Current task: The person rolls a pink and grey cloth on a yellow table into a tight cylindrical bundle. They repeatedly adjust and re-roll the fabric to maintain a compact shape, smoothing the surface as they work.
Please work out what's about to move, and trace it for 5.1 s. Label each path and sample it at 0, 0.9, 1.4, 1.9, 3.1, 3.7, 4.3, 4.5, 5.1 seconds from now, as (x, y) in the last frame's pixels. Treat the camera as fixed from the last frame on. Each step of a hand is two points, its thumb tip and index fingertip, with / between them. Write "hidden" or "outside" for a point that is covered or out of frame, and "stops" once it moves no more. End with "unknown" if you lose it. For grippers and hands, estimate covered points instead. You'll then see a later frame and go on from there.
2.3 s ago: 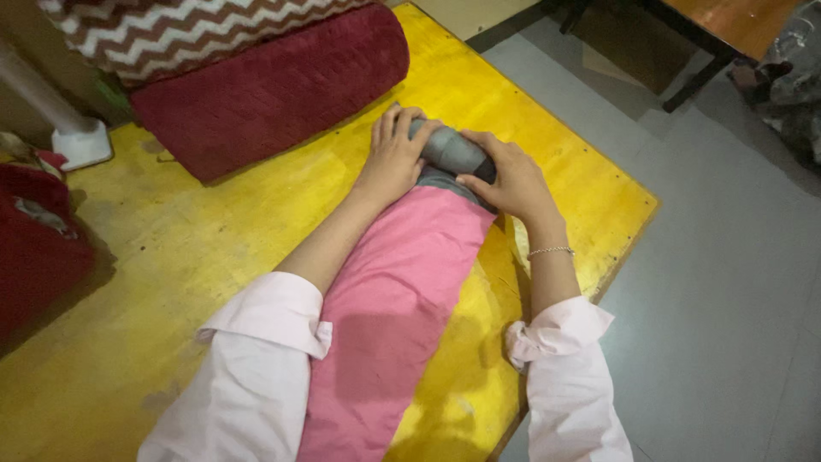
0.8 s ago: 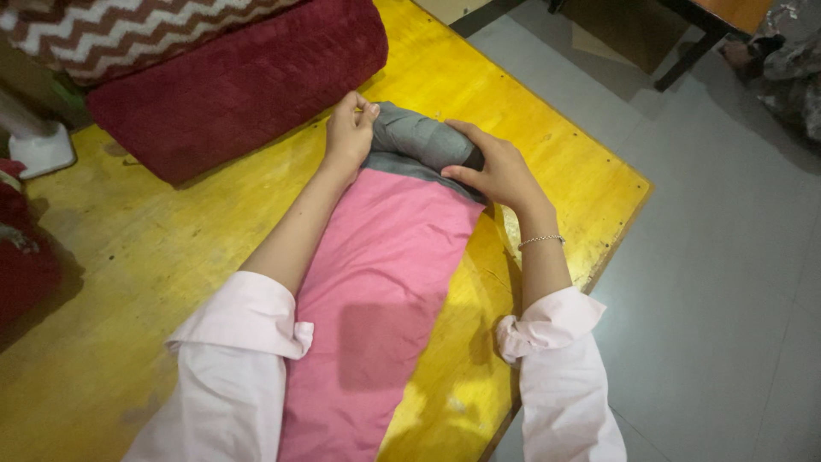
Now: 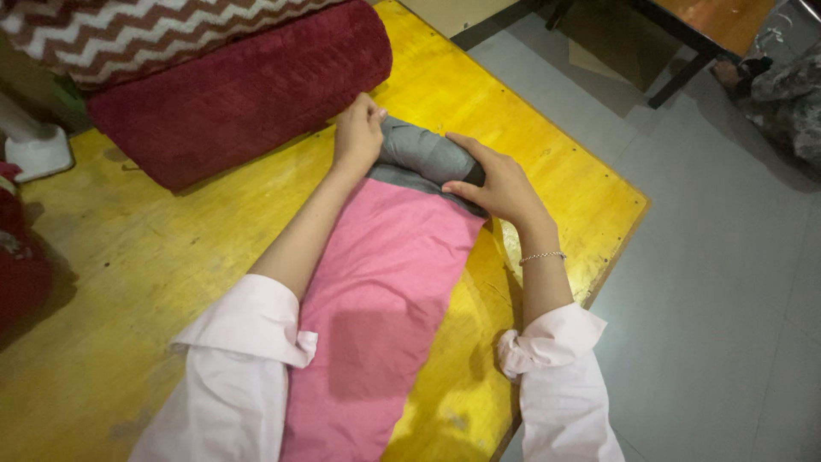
pink and grey cloth: (391, 259) (387, 262) (393, 264) (403, 272) (395, 272) (395, 285) (396, 283) (393, 281) (382, 285)
left hand: (383, 112)/(374, 115) (428, 170)/(451, 131) (421, 185)/(441, 145) (427, 157)/(444, 131) (418, 159)/(430, 138) (410, 177)/(423, 143) (405, 145)/(385, 133) (404, 152)/(389, 139) (386, 145)/(353, 115)
right hand: (441, 191)/(450, 135) (453, 192)/(468, 159) (445, 187)/(459, 153) (440, 185)/(456, 133) (432, 180)/(453, 148) (416, 187)/(435, 142) (418, 190)/(434, 141) (416, 190)/(434, 141) (405, 196)/(421, 141)

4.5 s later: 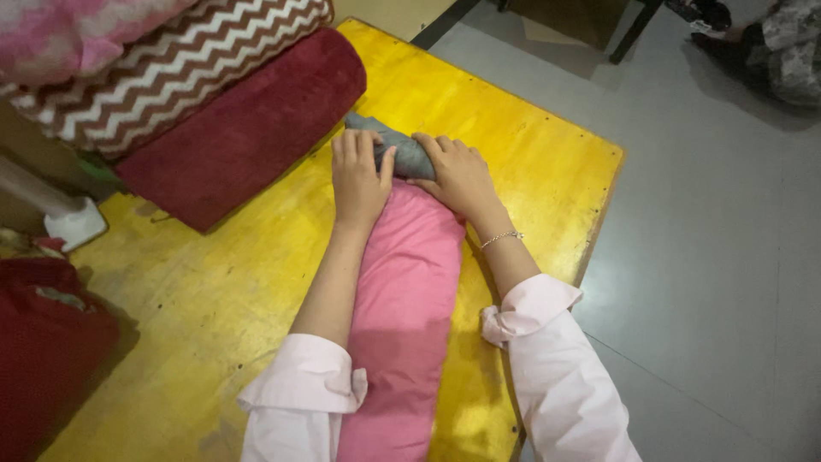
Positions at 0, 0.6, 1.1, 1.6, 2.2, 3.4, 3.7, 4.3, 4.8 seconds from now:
pink and grey cloth: (408, 269) (399, 275) (398, 274) (397, 272) (395, 271) (412, 296) (378, 298) (384, 261) (351, 308)
left hand: (394, 153)/(378, 144) (376, 150)/(342, 129) (375, 150)/(352, 142) (379, 149)/(341, 135) (378, 170)/(364, 140) (441, 256)/(414, 190) (432, 287)/(419, 235) (413, 314)/(412, 293) outside/(355, 425)
right hand: (411, 184)/(418, 137) (403, 191)/(407, 139) (404, 201)/(411, 141) (402, 191)/(406, 149) (402, 188)/(407, 146) (413, 195)/(419, 138) (441, 141)/(451, 135) (422, 172)/(422, 149) (422, 159)/(436, 121)

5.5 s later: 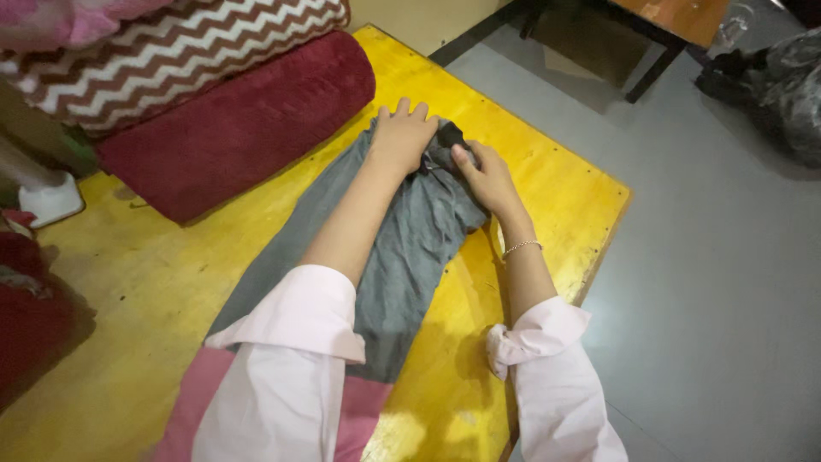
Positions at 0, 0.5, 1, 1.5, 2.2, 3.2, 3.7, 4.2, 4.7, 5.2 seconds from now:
pink and grey cloth: (391, 276) (375, 284) (381, 279) (371, 292) (369, 289) (356, 290) (352, 294) (353, 297) (350, 305) (361, 295)
left hand: (415, 147)/(435, 117) (414, 169)/(410, 116) (408, 159)/(416, 152) (416, 161)/(403, 146) (399, 160)/(406, 153) (383, 160)/(391, 146) (376, 188)/(381, 148) (383, 154)/(386, 151) (368, 203)/(371, 159) (358, 183)/(369, 154)
right hand: (458, 149)/(462, 152) (438, 174)/(447, 161) (447, 151)/(452, 145) (429, 177)/(430, 158) (422, 192)/(438, 155) (411, 190)/(430, 152) (408, 201)/(411, 171) (396, 203)/(409, 167) (387, 212)/(382, 168) (383, 210)/(378, 165)

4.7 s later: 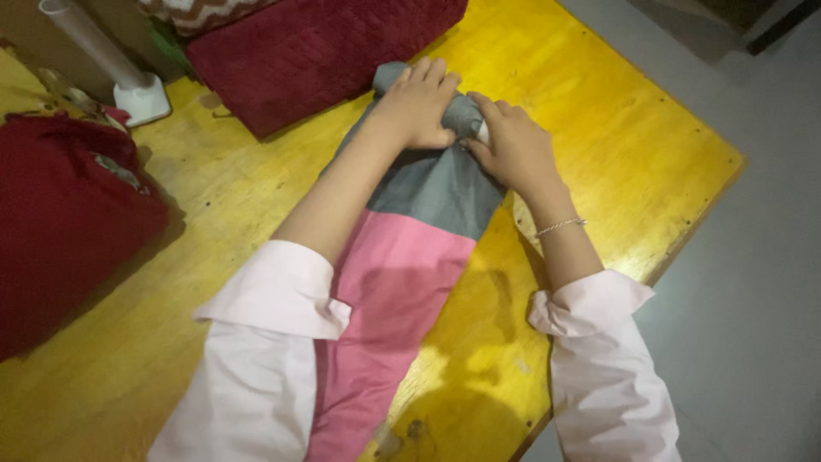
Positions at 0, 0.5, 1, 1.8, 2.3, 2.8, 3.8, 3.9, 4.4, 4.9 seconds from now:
pink and grey cloth: (404, 237) (417, 230) (404, 239) (398, 246) (400, 239) (396, 235) (413, 217) (410, 217) (415, 219) (417, 223)
left hand: (441, 134)/(455, 84) (433, 110)/(451, 79) (420, 133)/(454, 87) (435, 126)/(448, 97) (441, 100)/(472, 79) (453, 132)/(434, 90) (443, 91)/(464, 67) (446, 88)/(465, 64) (446, 111)/(462, 66) (440, 93)/(458, 71)
right hand: (465, 146)/(470, 95) (464, 142)/(469, 89) (456, 156)/(479, 118) (458, 147)/(481, 102) (461, 145)/(480, 88) (471, 136)/(481, 78) (479, 134)/(488, 82) (469, 139)/(491, 90) (477, 132)/(478, 70) (468, 124)/(490, 83)

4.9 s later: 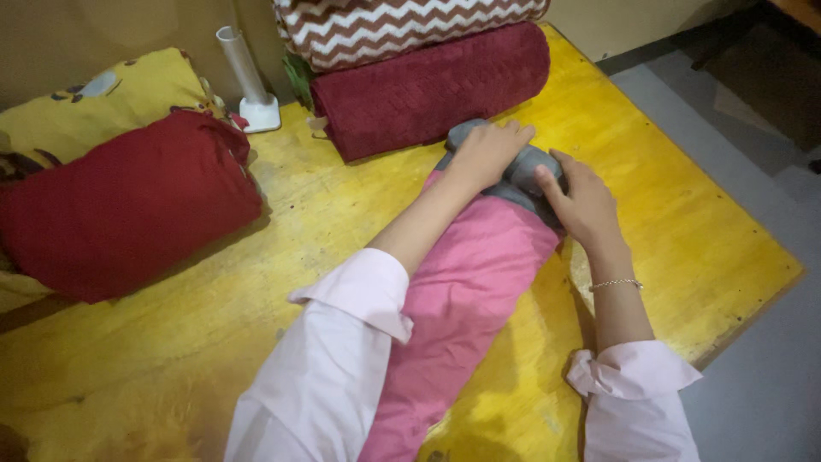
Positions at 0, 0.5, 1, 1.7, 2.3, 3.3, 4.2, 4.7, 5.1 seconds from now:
pink and grey cloth: (468, 263) (456, 269) (467, 269) (453, 270) (451, 272) (450, 277) (459, 277) (457, 277) (473, 281)
left hand: (504, 154)/(522, 138) (506, 174)/(518, 140) (494, 174)/(515, 138) (494, 181)/(512, 139) (484, 181)/(503, 143) (503, 156)/(522, 145) (495, 186)/(497, 154) (506, 184)/(522, 140) (514, 175)/(537, 135)
right hand: (528, 180)/(551, 150) (525, 191)/(546, 149) (536, 179)/(542, 152) (529, 205)/(541, 159) (524, 206)/(538, 165) (530, 202)/(545, 163) (523, 210)/(536, 162) (528, 208)/(551, 156) (541, 190)/(568, 151)

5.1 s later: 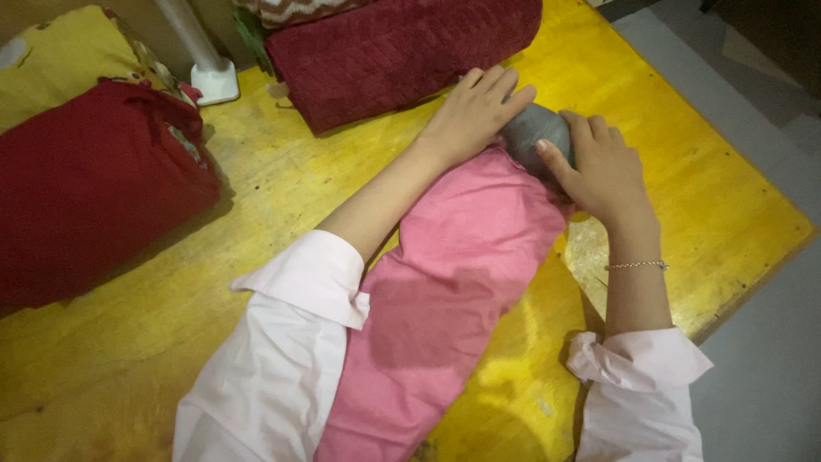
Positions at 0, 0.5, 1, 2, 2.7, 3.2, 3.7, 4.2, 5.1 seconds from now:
left hand: (501, 138)/(529, 91) (497, 124)/(529, 93) (525, 214)/(526, 170) (485, 109)/(458, 99) (499, 108)/(465, 88) (491, 106)/(455, 81) (485, 98)/(459, 96) (461, 94)/(461, 98) (494, 133)/(466, 92)
right hand: (531, 157)/(563, 111) (527, 173)/(559, 114) (527, 161)/(554, 108) (526, 165)/(541, 109) (516, 163)/(534, 109) (575, 132)/(612, 137) (582, 146)/(594, 141) (574, 159)/(605, 107) (555, 170)/(599, 141)

